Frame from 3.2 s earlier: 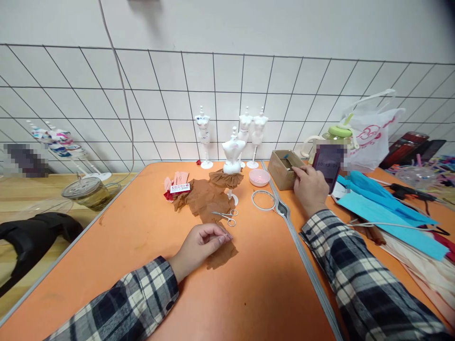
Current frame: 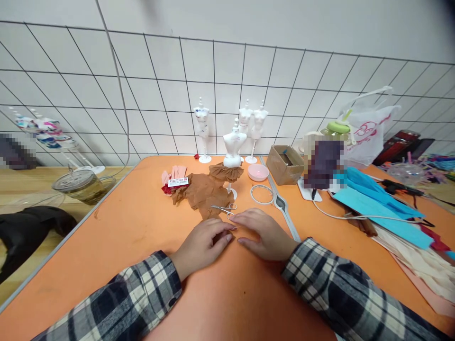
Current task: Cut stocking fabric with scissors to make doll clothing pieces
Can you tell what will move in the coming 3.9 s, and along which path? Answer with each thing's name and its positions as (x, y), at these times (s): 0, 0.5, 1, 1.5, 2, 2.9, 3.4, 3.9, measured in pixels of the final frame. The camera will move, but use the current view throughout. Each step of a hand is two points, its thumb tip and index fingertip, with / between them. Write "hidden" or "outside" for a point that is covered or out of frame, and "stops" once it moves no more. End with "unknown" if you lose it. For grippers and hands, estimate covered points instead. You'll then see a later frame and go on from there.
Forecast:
small brown stocking fabric piece: (231, 232) hidden hidden hidden hidden (218, 236) (220, 221) (213, 205)
left hand: (230, 236)/(235, 233) (231, 236)/(235, 238) (231, 237)/(235, 241) (230, 238)/(238, 230) (232, 241)/(239, 240) (208, 228)/(211, 223) (208, 218)/(210, 219) (196, 205)/(196, 212)
right hand: (242, 237)/(234, 220) (241, 230)/(235, 228) (239, 237)/(235, 239) (272, 200)/(271, 201) (267, 207)/(268, 206) (257, 222)/(248, 218) (243, 234)/(235, 237) (232, 214)/(228, 212)

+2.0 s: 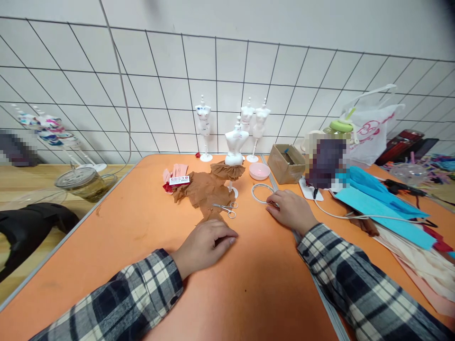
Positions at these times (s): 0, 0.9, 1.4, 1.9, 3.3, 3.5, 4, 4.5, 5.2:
small brown stocking fabric piece: hidden (219, 234) (221, 220) (215, 203) (226, 238) (229, 236) (231, 229) stops
small silver scissors: (226, 208) (226, 208) (226, 208) (225, 207) (218, 204) stops
left hand: (233, 240)/(240, 238) (209, 226)/(212, 222) (209, 216)/(212, 217) (197, 203)/(197, 210) (212, 235)/(218, 235) (212, 233)/(223, 235) (228, 250)/(228, 254) (227, 243)/(226, 248) (227, 242)/(225, 247)
right hand: (268, 206)/(269, 205) (258, 220)/(249, 217) (244, 232)/(236, 236) (233, 213)/(229, 210) (234, 250)/(230, 226) (237, 259)/(237, 249) (239, 248)/(238, 249) (241, 242)/(240, 248) (242, 242)/(244, 246)

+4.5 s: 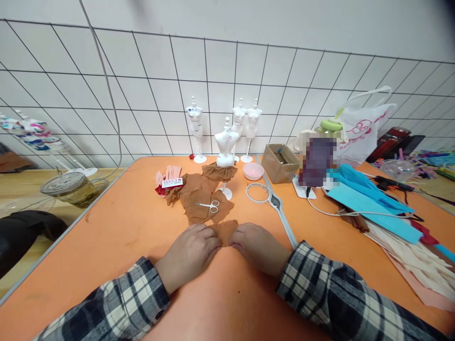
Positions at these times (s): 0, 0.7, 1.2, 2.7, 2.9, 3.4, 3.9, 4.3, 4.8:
small brown stocking fabric piece: (225, 233) (225, 235) (225, 238) (225, 242) (225, 242) (232, 240) (232, 242) (232, 242) (222, 217)
left hand: (220, 245)/(219, 251) (220, 244)/(219, 250) (219, 243)/(218, 249) (222, 246)/(225, 245) (221, 245)/(224, 247) (217, 241)/(222, 246) (219, 243)/(223, 248) (219, 243)/(223, 249) (215, 224)/(215, 226)
right hand: (235, 244)/(233, 249) (236, 243)/(237, 247) (235, 242)/(236, 246) (228, 244)/(233, 246) (229, 244)/(233, 247) (245, 221)/(246, 215) (267, 201)/(268, 204) (270, 200)/(270, 203) (223, 251)/(227, 231)

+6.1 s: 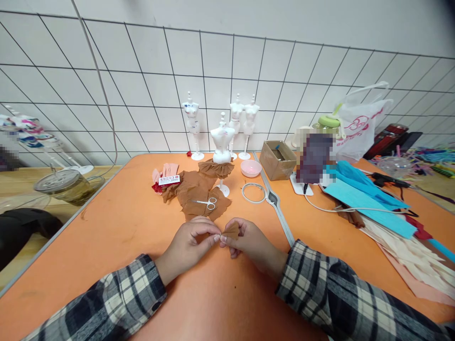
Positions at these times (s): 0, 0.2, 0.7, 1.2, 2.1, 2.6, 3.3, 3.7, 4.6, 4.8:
small brown stocking fabric piece: (231, 231) (231, 229) (229, 237) (224, 242) (229, 264) (231, 252) (229, 225) (225, 222) (233, 220) (233, 222)
left hand: (222, 235)/(222, 244) (222, 236)/(225, 242) (220, 234)/(220, 241) (213, 232)/(220, 235) (211, 251)/(224, 259) (216, 241)/(222, 243) (218, 232)/(217, 239) (214, 230)/(215, 231) (221, 232)/(226, 231) (222, 232)/(225, 235)
right hand: (218, 238)/(227, 236) (219, 236)/(226, 236) (220, 247)/(226, 236) (227, 238)/(223, 241) (228, 246)/(227, 250) (228, 240)/(227, 242) (228, 241)/(232, 246) (219, 233)/(224, 241) (224, 229)/(225, 228) (224, 232)/(226, 230)

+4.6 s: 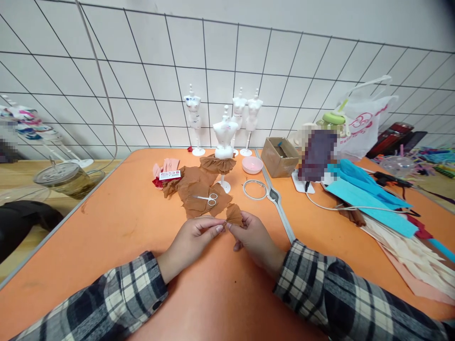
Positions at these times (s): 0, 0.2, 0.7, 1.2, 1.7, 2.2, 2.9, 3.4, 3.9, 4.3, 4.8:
small brown stocking fabric piece: (234, 216) (233, 218) (230, 226) (225, 222) (215, 219) (207, 214) (214, 229) (209, 217) (215, 216) (216, 218) (220, 223)
left hand: (222, 227)/(227, 227) (222, 227)/(226, 230) (221, 233)/(221, 241) (224, 231)/(223, 240) (217, 219)/(219, 222) (218, 220)/(218, 220) (227, 240)/(223, 232) (221, 222)/(220, 226) (227, 225)/(221, 232) (225, 226)/(222, 233) (223, 223)/(218, 227)
right hand: (225, 225)/(226, 224) (225, 228)/(227, 225) (222, 236)/(221, 232) (226, 228)/(226, 229) (222, 237)/(223, 230) (227, 230)/(227, 226) (230, 230)/(223, 233) (290, 150)/(283, 142) (288, 156)/(283, 148) (228, 213)/(226, 213) (223, 226)/(227, 226)

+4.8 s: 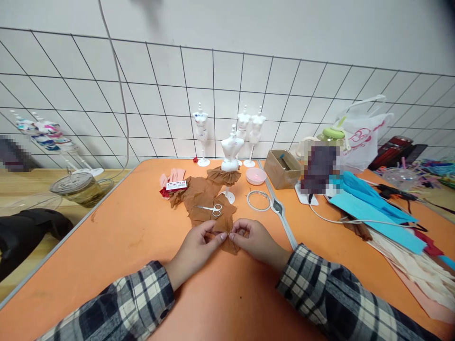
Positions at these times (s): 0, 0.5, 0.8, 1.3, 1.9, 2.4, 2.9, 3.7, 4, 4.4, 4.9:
small brown stocking fabric piece: (226, 234) (226, 242) (226, 241) (227, 245) (225, 244) (228, 246) (226, 249) (227, 248) (229, 248) stops
left hand: (229, 235)/(224, 238) (230, 238)/(222, 235) (230, 238)/(223, 236) (231, 240)/(227, 241) (226, 237)/(224, 240) (229, 239)/(224, 243) (231, 241)/(227, 245) (230, 242)/(228, 243) (232, 242)/(228, 243) stops
right hand: (229, 237)/(233, 238) (226, 240)/(229, 233) (227, 238)/(230, 235) (229, 239)/(227, 234) (234, 231)/(226, 232) (227, 238)/(234, 244) (228, 240)/(232, 242) (229, 238)/(227, 234) (228, 238)/(231, 236) (227, 234)/(228, 235) (229, 233)/(227, 225)

